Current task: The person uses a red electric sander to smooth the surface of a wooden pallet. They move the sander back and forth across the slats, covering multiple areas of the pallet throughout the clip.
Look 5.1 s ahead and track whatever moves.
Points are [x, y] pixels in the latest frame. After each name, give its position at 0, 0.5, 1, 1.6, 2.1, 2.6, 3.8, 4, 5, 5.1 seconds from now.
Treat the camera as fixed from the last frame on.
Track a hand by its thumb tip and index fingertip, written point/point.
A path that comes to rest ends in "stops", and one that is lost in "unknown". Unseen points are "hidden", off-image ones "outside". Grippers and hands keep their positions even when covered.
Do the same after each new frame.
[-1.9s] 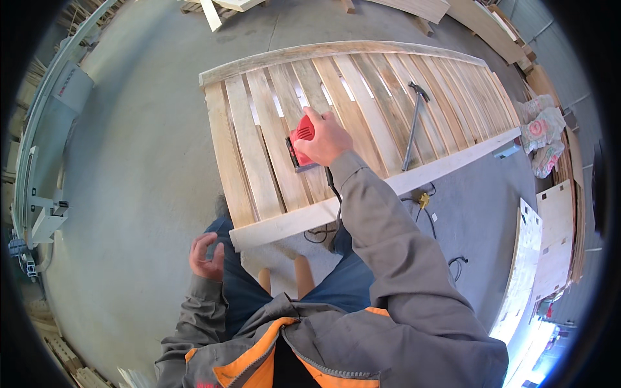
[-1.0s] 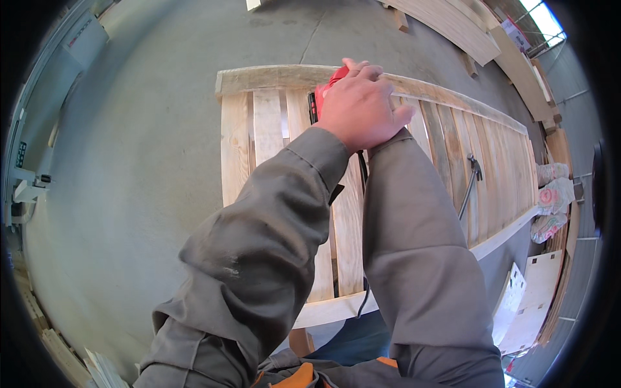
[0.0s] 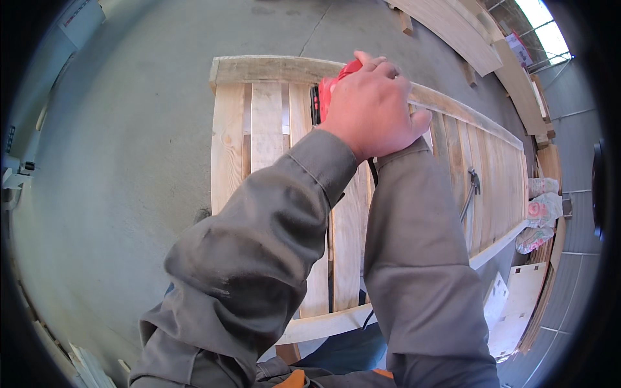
red electric sander: [331, 95] [332, 196] [333, 142] [335, 106] [347, 276] [345, 262] [331, 253] [326, 251] [333, 292] [332, 283]
left hand: [419, 114]/[399, 97] [420, 242]/[416, 208] [415, 173]/[405, 145] [414, 133]/[399, 113] [399, 306]/[404, 280] [345, 297]/[335, 260] [332, 252]/[347, 210] [325, 251]/[340, 206] [341, 292]/[354, 263] [340, 283]/[353, 254]

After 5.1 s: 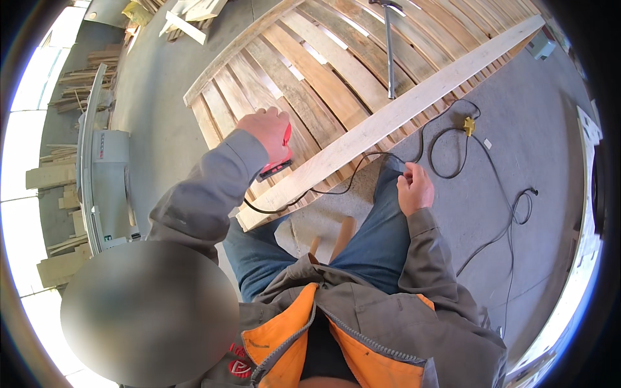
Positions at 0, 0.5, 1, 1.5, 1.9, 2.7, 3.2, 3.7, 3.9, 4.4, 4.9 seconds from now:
red electric sander: [277, 150] [247, 110] [227, 81] [225, 74] [229, 78] [263, 128] [287, 154] [278, 136] [262, 115] [229, 74] [230, 81]
left hand: [281, 147]/[279, 124] [250, 102]/[252, 81] [230, 72]/[232, 54] [229, 65]/[231, 49] [231, 69]/[235, 54] [266, 121]/[270, 100] [290, 152]/[289, 132] [281, 135]/[280, 115] [265, 112]/[265, 94] [233, 65]/[233, 53] [233, 71]/[233, 59]

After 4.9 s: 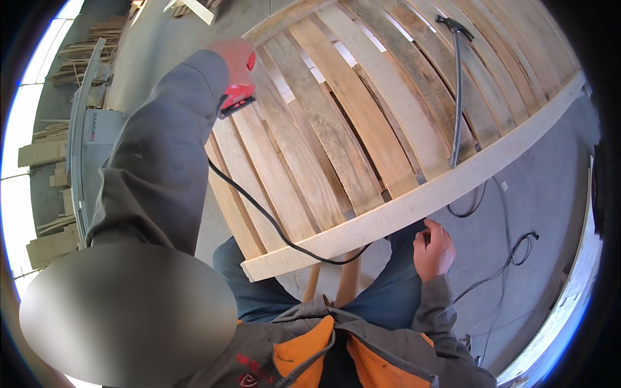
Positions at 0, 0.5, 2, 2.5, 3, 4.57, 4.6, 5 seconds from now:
red electric sander: [238, 89] [277, 169] [303, 206] [298, 198] [286, 175] [273, 154] stops
left hand: [243, 77]/[244, 58] [275, 163]/[280, 131] [293, 223]/[276, 200] [288, 216]/[272, 192] [276, 195]/[259, 167] [266, 176]/[247, 147] stops

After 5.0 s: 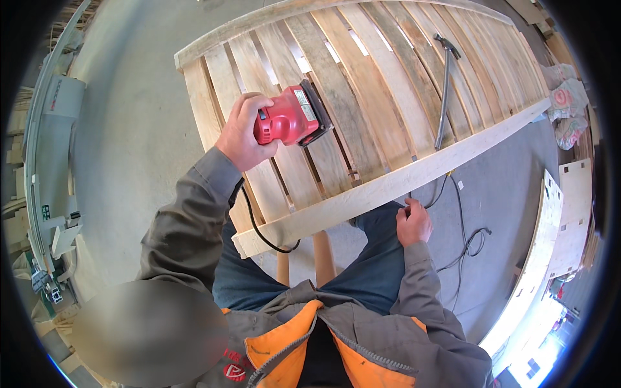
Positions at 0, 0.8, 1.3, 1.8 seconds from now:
red electric sander: [292, 116] [314, 166] [311, 161] [296, 121]
left hand: [273, 138]/[270, 102] [294, 190]/[293, 159] [292, 186]/[291, 154] [277, 144]/[276, 107]

